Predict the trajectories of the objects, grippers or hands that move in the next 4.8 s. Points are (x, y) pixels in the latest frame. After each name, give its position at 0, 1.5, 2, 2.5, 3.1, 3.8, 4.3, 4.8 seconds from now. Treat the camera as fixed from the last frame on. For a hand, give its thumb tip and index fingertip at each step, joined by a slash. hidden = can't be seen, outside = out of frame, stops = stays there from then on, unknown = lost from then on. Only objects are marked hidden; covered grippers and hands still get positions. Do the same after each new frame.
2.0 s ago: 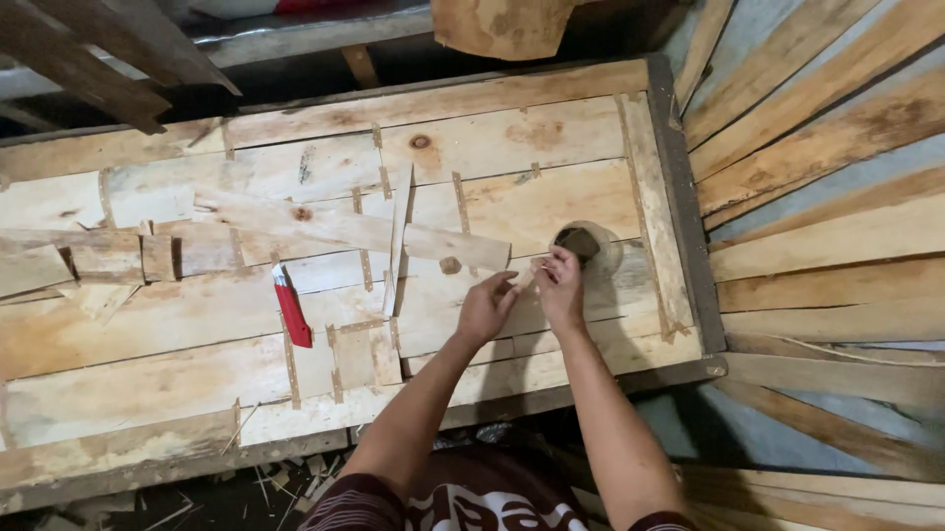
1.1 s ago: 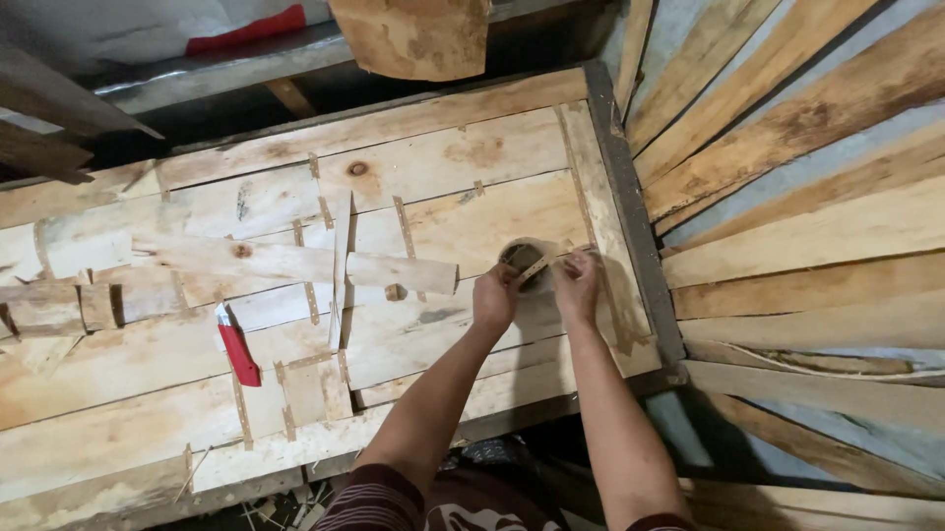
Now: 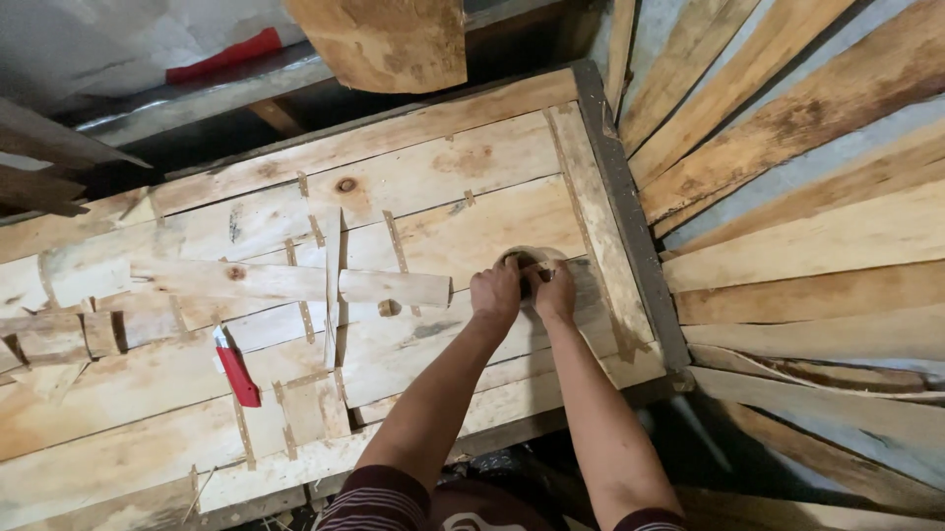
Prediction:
long brown paper tape strip: (530, 270) (507, 298) (502, 309) (494, 310) (489, 311) (488, 313) (443, 376) (363, 428)
left hand: (508, 278)/(507, 267) (492, 317)/(486, 309) (479, 338)/(479, 334) (472, 343)/(472, 336) (473, 344)/(472, 335) (469, 348)/(469, 354) (445, 418)/(438, 420) (333, 420)/(331, 412)
right hand: (530, 270)/(553, 259) (518, 275)/(543, 274) (519, 272)/(545, 265) (538, 267)/(546, 259) (509, 285)/(515, 277) (507, 279)/(512, 277) (441, 336)/(444, 333) (374, 395)/(376, 390)

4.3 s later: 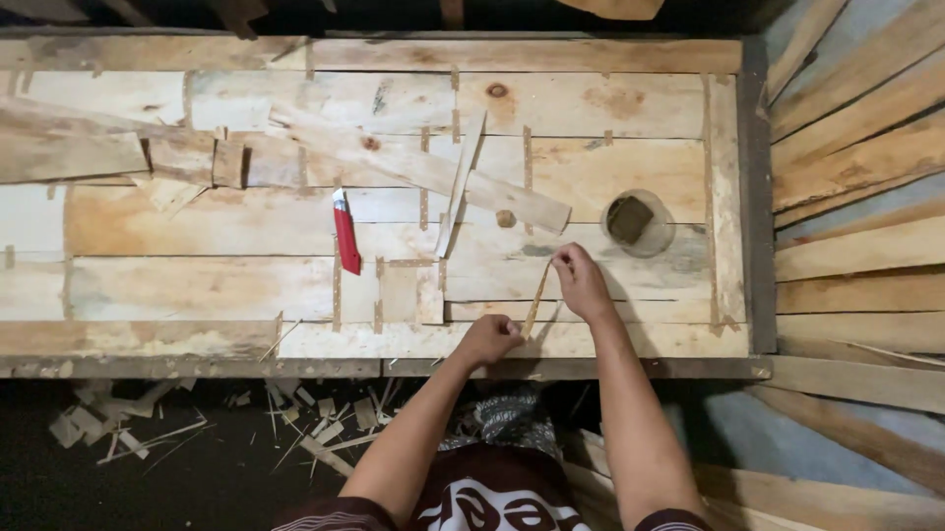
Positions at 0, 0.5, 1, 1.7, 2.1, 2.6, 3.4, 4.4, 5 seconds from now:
long brown paper tape strip: (536, 299) (454, 323) (447, 324) (447, 325) (448, 325) (449, 321) (443, 346) (440, 322) (445, 319)
left hand: (521, 341)/(511, 342) (428, 307)/(426, 301) (433, 305)/(445, 287) (432, 296)/(446, 270) (434, 322)/(444, 282) (437, 320)/(449, 277) (430, 307)/(448, 279) (437, 321)/(444, 276) (437, 316)/(443, 277)
right hand: (554, 258)/(556, 257) (475, 295)/(477, 291) (471, 300)/(469, 286) (475, 299)/(473, 293) (475, 298)/(472, 282) (474, 299)/(475, 295) (459, 340)/(456, 336) (452, 289)/(452, 289) (452, 280)/(453, 280)

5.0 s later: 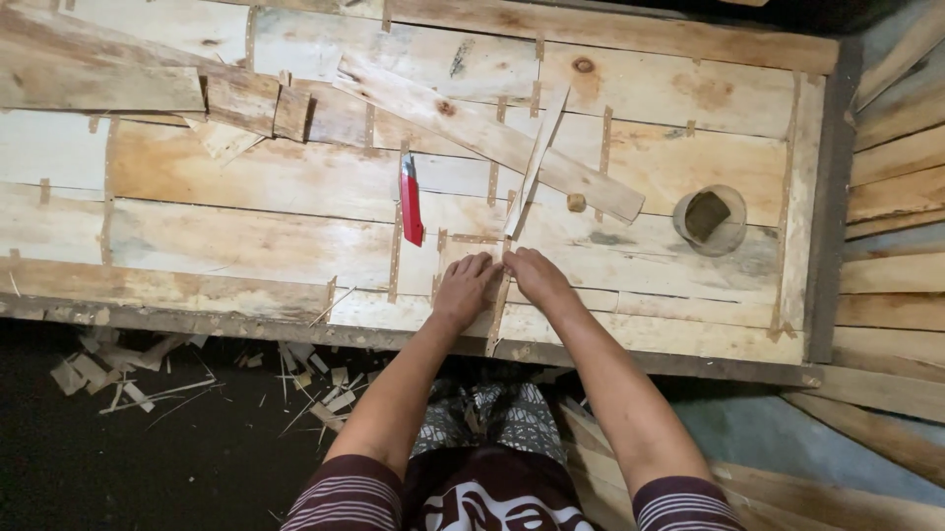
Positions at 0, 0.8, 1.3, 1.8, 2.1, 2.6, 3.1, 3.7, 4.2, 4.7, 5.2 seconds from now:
right hand: (510, 268)/(510, 268) (512, 307)/(514, 308) (510, 271)/(507, 269) (510, 269)/(510, 269) (508, 265)/(511, 267) (509, 265)/(512, 265) (507, 275)/(513, 268) (508, 270)/(513, 268) (517, 268)/(522, 266) (513, 278)/(520, 271) (513, 281)/(521, 276)

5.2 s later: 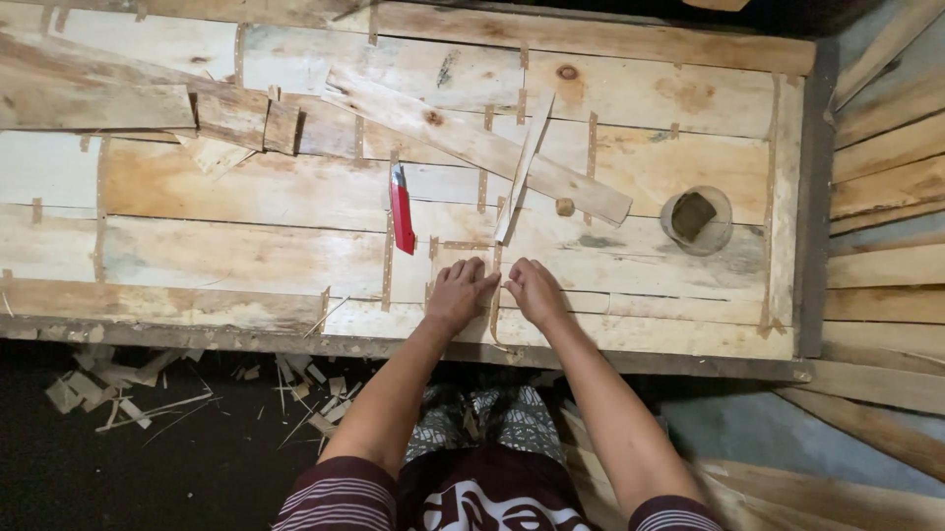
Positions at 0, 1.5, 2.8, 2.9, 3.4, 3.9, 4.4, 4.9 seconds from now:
left hand: (481, 310)/(498, 275) (481, 308)/(497, 272) (480, 309)/(494, 269) (479, 308)/(495, 270) (482, 307)/(493, 269) (477, 303)/(485, 261) stops
right hand: (506, 284)/(515, 279) (495, 284)/(522, 278) (490, 312)/(514, 279) (490, 315)/(515, 278) (492, 311)/(515, 282) (490, 291)/(515, 282) (491, 271)/(523, 280) (487, 293)/(516, 284)

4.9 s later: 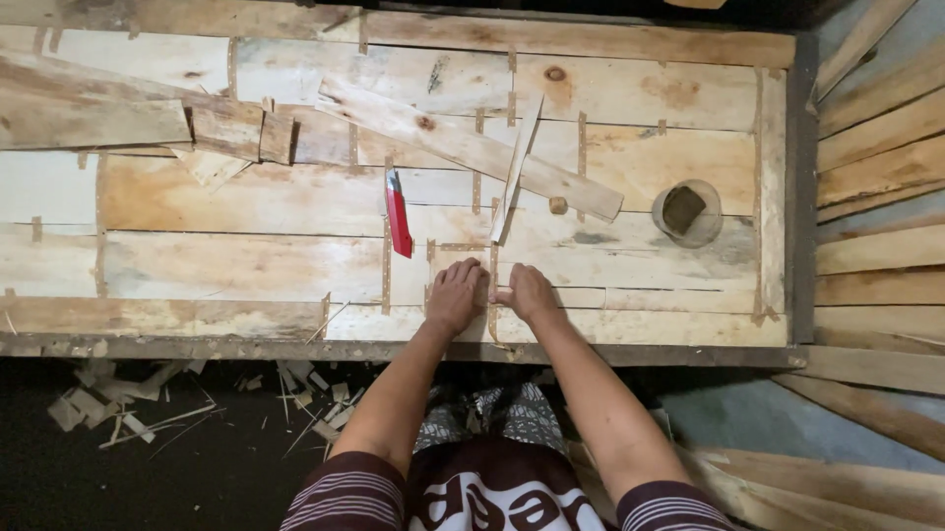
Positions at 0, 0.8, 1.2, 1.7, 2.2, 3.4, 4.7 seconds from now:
left hand: (479, 306)/(481, 271) (503, 332)/(489, 345) (502, 342)/(494, 344) (499, 354)/(491, 359) (502, 356)/(500, 364) (486, 340)/(481, 346) (465, 309)/(469, 317)
right hand: (488, 299)/(516, 288) (494, 315)/(517, 277) (494, 318)/(519, 277) (494, 317)/(519, 276) (493, 318)/(519, 277) (496, 321)/(520, 283) (501, 328)/(513, 292)

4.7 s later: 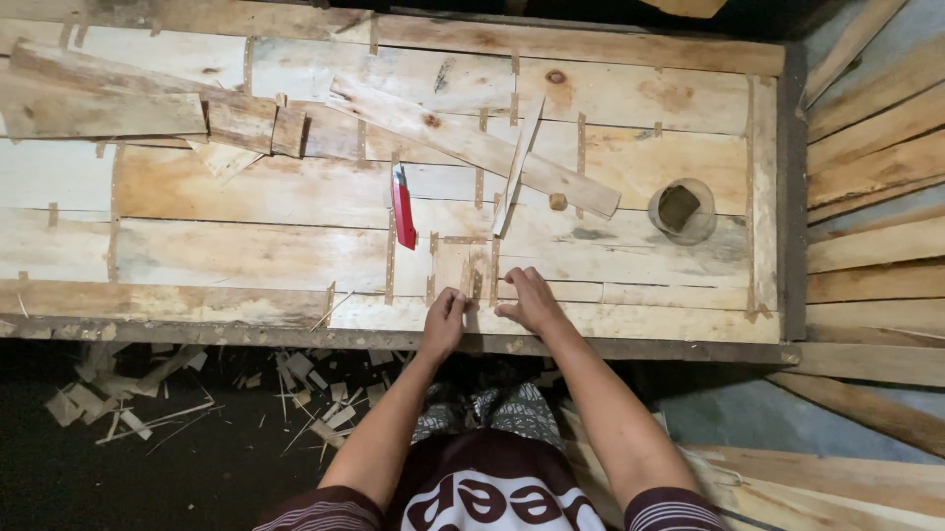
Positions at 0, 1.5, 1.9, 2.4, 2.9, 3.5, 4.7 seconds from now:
short brown paper tape strip: (471, 289) (520, 273) (592, 252) (672, 219) (680, 213) (683, 216) (683, 223)
left hand: (462, 295)/(466, 303) (474, 293)/(475, 310) (551, 280)/(543, 286) (657, 252)/(662, 228) (674, 242)/(690, 208) (675, 237)/(675, 210) (660, 215)/(653, 203)
right hand: (497, 315)/(509, 280) (531, 274)/(530, 278) (609, 256)/(606, 260) (693, 224)/(686, 227) (684, 216)/(689, 219) (683, 217)/(687, 222) (705, 231)/(703, 235)

